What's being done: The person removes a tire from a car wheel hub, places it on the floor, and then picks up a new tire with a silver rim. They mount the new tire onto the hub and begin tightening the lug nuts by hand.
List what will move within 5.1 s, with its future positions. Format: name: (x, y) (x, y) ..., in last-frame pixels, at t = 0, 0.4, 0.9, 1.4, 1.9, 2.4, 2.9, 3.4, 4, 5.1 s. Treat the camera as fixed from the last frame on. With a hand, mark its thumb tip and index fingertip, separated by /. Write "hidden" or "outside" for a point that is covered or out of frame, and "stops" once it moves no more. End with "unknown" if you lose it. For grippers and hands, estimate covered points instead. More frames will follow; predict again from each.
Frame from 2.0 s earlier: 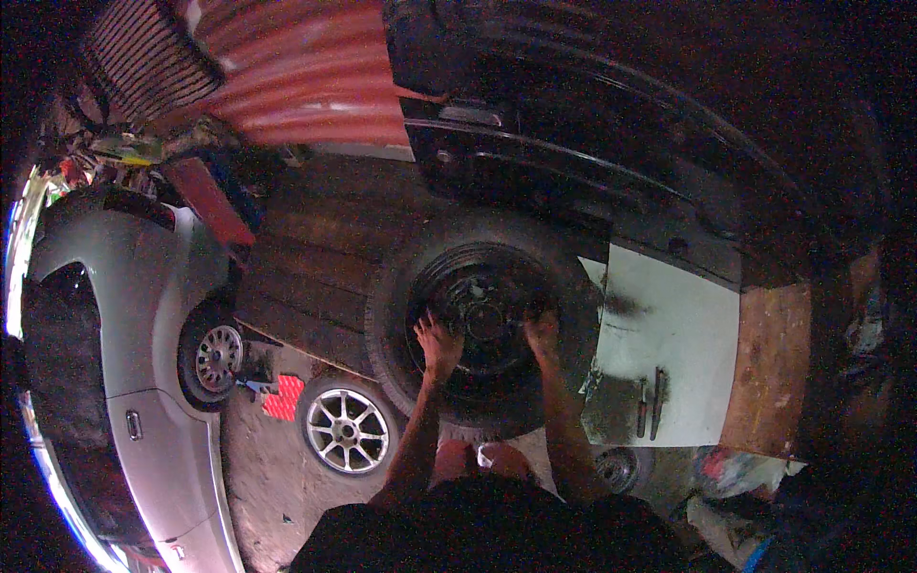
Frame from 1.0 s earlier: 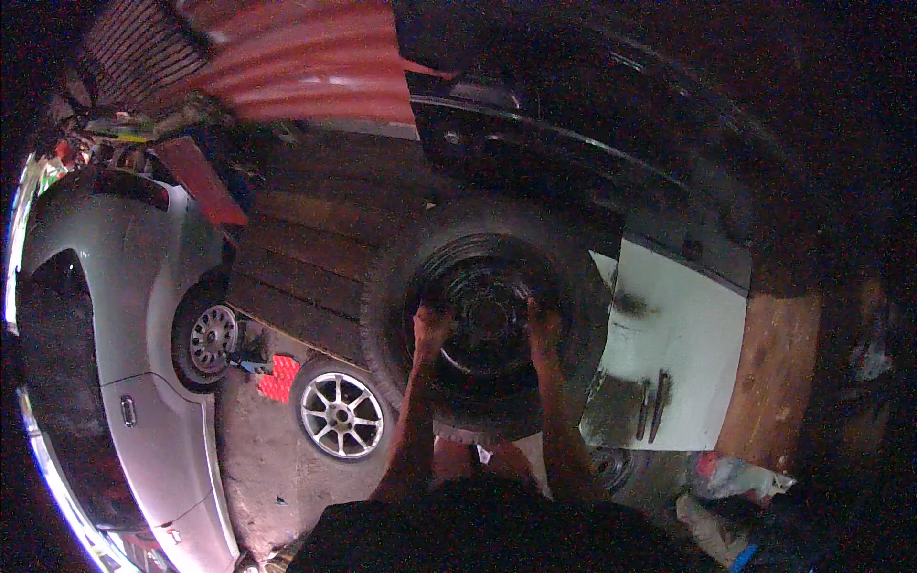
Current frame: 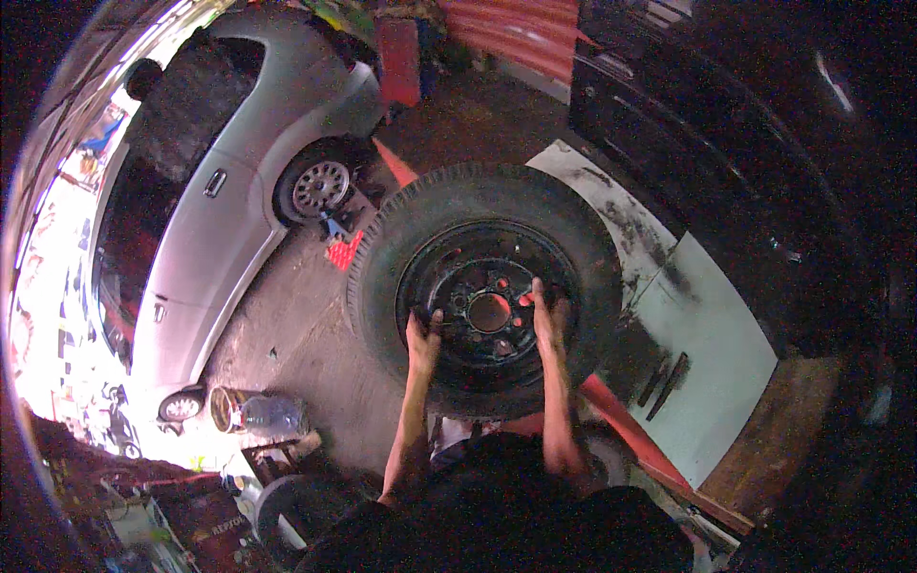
tire with black steel rim: (487, 301) (449, 372) (419, 457) (442, 520) (478, 538) (514, 542) (565, 528) (568, 493) (565, 479) (577, 469)
left hand: (437, 310)/(427, 302) (398, 384)/(388, 370) (373, 468)/(365, 450) (402, 527)/(387, 510) (436, 544)/(422, 527) (476, 549)/(459, 535) (536, 543)/(519, 537) (547, 502)/(530, 499) (542, 482)/(530, 481) (450, 560)/(447, 547)
right hand: (527, 279)/(529, 285) (489, 356)/(499, 350) (462, 446)/(473, 436) (481, 516)/(483, 504) (514, 532)/(522, 517) (553, 531)/(553, 521) (595, 508)/(599, 500) (591, 476)/(601, 468) (585, 467)/(594, 463) (494, 530)/(503, 507)

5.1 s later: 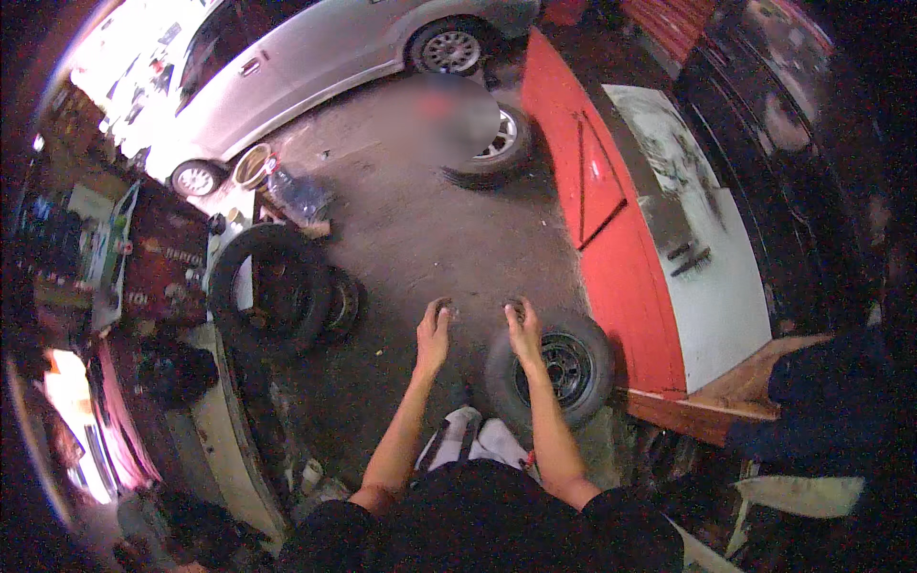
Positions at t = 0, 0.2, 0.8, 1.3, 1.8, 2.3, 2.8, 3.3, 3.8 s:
tire with silver spoked rim: (490, 139) (490, 139) (490, 139) (490, 139) (490, 139) (490, 139) (490, 139) (490, 139) (472, 152)
left hand: (446, 310)/(446, 301) (432, 306)/(432, 297) (432, 229)/(433, 225) (453, 146)/(457, 147) (467, 83)/(468, 85) (472, 68)/(473, 72) (463, 82)/(466, 86) (451, 131)/(463, 124) (460, 142)/(462, 141)
right hand: (505, 305)/(518, 298) (500, 302)/(514, 291) (501, 220)/(512, 212) (512, 157)/(517, 154) (518, 95)/(521, 100) (514, 95)/(518, 97) (501, 103)/(509, 110) (477, 159)/(493, 156) (472, 169)/(482, 175)

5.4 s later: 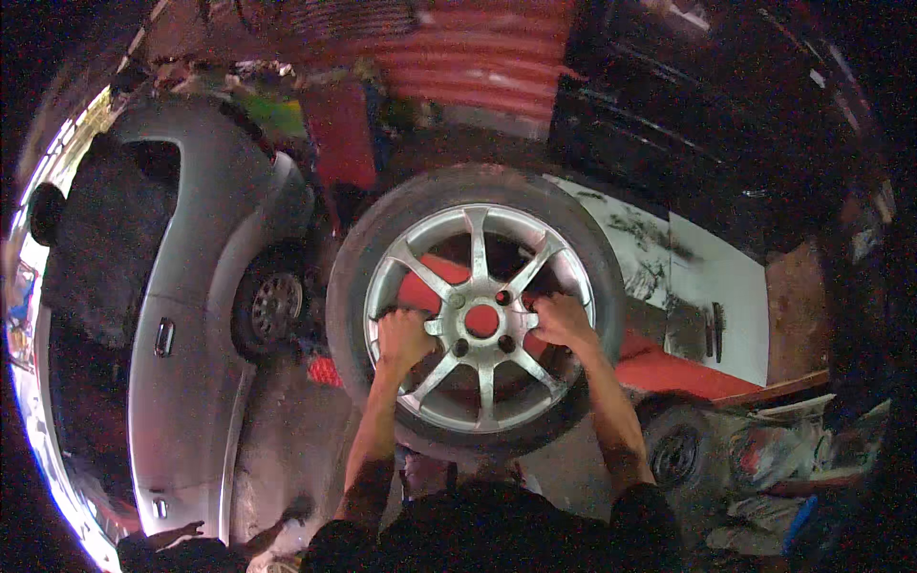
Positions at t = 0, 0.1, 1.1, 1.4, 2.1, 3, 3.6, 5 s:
tire with silver spoked rim: (480, 318) (480, 318) (483, 339) (476, 328) (481, 321) (475, 334) (475, 334) (476, 297)
left hand: (427, 343)/(419, 329) (425, 340)/(422, 324) (423, 337)/(416, 311) (423, 336)/(414, 320) (443, 337)/(429, 306) (432, 287)/(437, 283) (432, 290)/(428, 274) (421, 240)/(416, 246)
right hand: (534, 337)/(538, 317) (537, 333)/(541, 312) (531, 343)/(536, 312) (527, 343)/(535, 317) (519, 333)/(537, 309) (516, 276)/(519, 281) (514, 258)/(507, 266) (565, 259)/(558, 265)

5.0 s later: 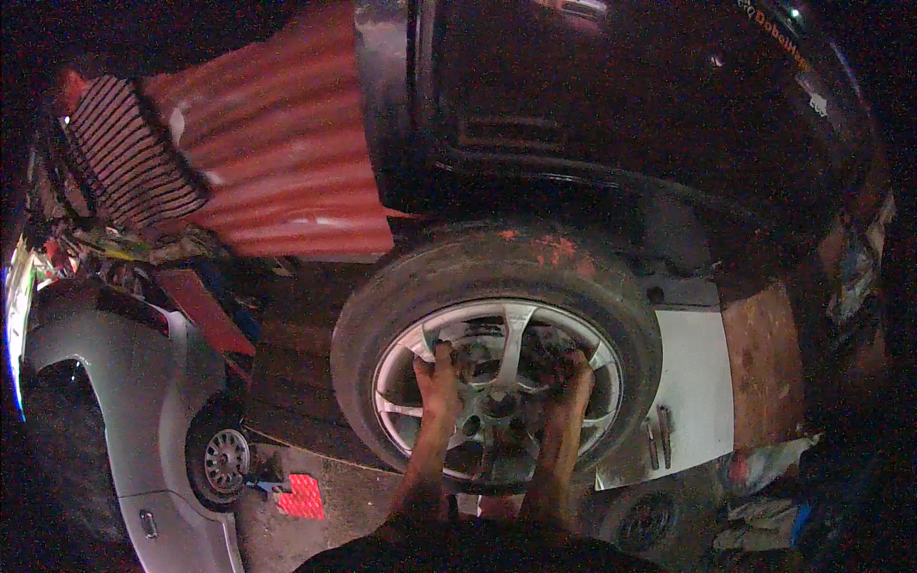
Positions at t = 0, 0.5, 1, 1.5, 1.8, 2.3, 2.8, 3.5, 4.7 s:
tire with silver spoked rim: (497, 387) (497, 378) (505, 373) (500, 368) (499, 369) (500, 373) (492, 374) stops
dark-handled metal hand tool: (652, 444) (652, 444) (652, 444) (652, 444) (652, 444) (652, 444) (649, 451) (637, 438) (547, 460)
left hand: (446, 339)/(439, 341) (434, 328)/(424, 323) (443, 328)/(435, 324) (459, 339)/(434, 322) (466, 366)/(434, 345) (500, 425)/(480, 398) (612, 477)/(604, 460) (594, 503)/(578, 493) (487, 501)/(475, 479)
right hand: (577, 351)/(571, 357) (575, 334)/(570, 345) (575, 330)/(573, 339) (558, 337)/(566, 331) (537, 378)/(558, 361) (546, 409)/(553, 383) (631, 451)/(636, 432) (629, 446)/(638, 427) (539, 462)/(548, 444)

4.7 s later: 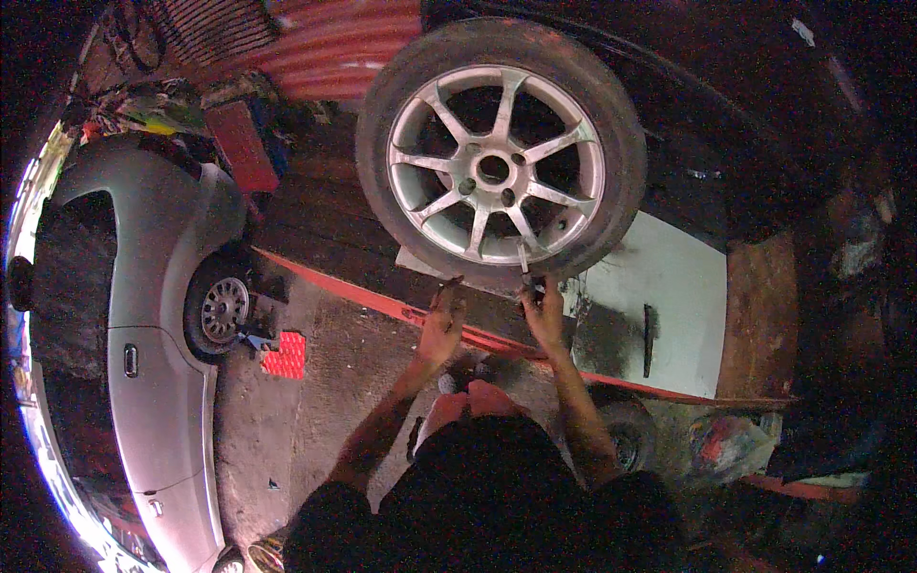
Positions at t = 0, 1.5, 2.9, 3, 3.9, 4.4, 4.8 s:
dark-handled metal hand tool: (529, 276) (564, 195) (529, 206) (528, 205) (480, 185) stops
left hand: (461, 314)/(454, 289) (470, 218)/(466, 192) (467, 236)/(466, 216) (466, 236)/(465, 215) (433, 212)/(429, 172) (435, 231)/(437, 187) (430, 251)/(427, 206)
right hand: (520, 287)/(532, 272) (552, 213)/(559, 204) (524, 221)/(528, 205) (523, 219)/(527, 203) (480, 201)/(486, 190) stops

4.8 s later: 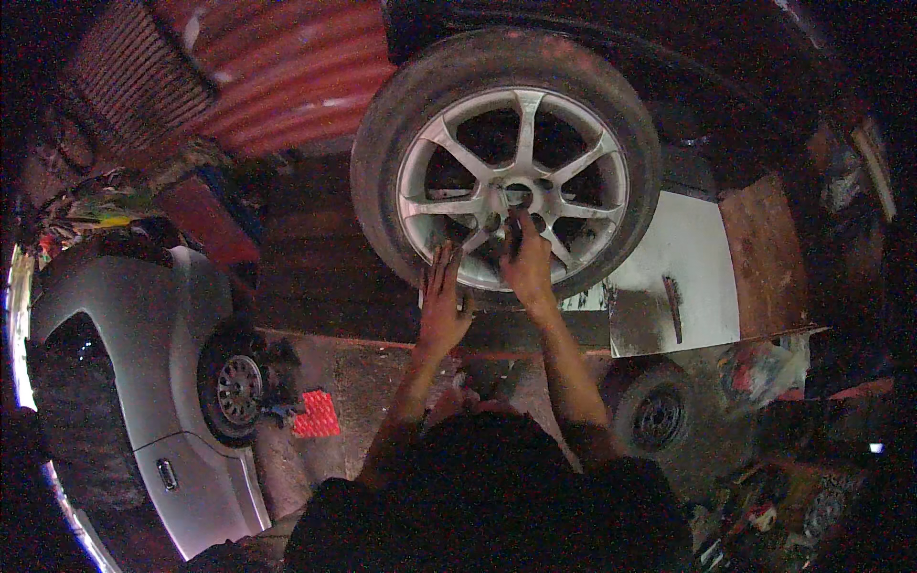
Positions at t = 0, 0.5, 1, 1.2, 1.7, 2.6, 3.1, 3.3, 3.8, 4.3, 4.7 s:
dark-handled metal hand tool: (512, 222) (510, 221) (505, 227) (510, 228) (514, 230) (512, 225) (539, 263) (534, 278) (525, 243) (512, 221) (511, 212)
left hand: (470, 297)/(458, 253) (450, 277)/(447, 235) (456, 241)/(457, 201) (455, 250)/(459, 202) (454, 252)/(456, 203) (451, 247)/(456, 199) (450, 249)/(455, 201) (449, 250)/(454, 203) (447, 245)/(454, 199) stops
right hand: (509, 237)/(511, 216) (507, 233)/(515, 204) (502, 237)/(512, 206) (503, 236)/(512, 211) (498, 239)/(515, 212) (502, 228)/(510, 214) (529, 254)/(536, 247) (530, 278)/(537, 274) (513, 238)/(520, 228) (507, 221)/(515, 201) (507, 217)/(513, 198)

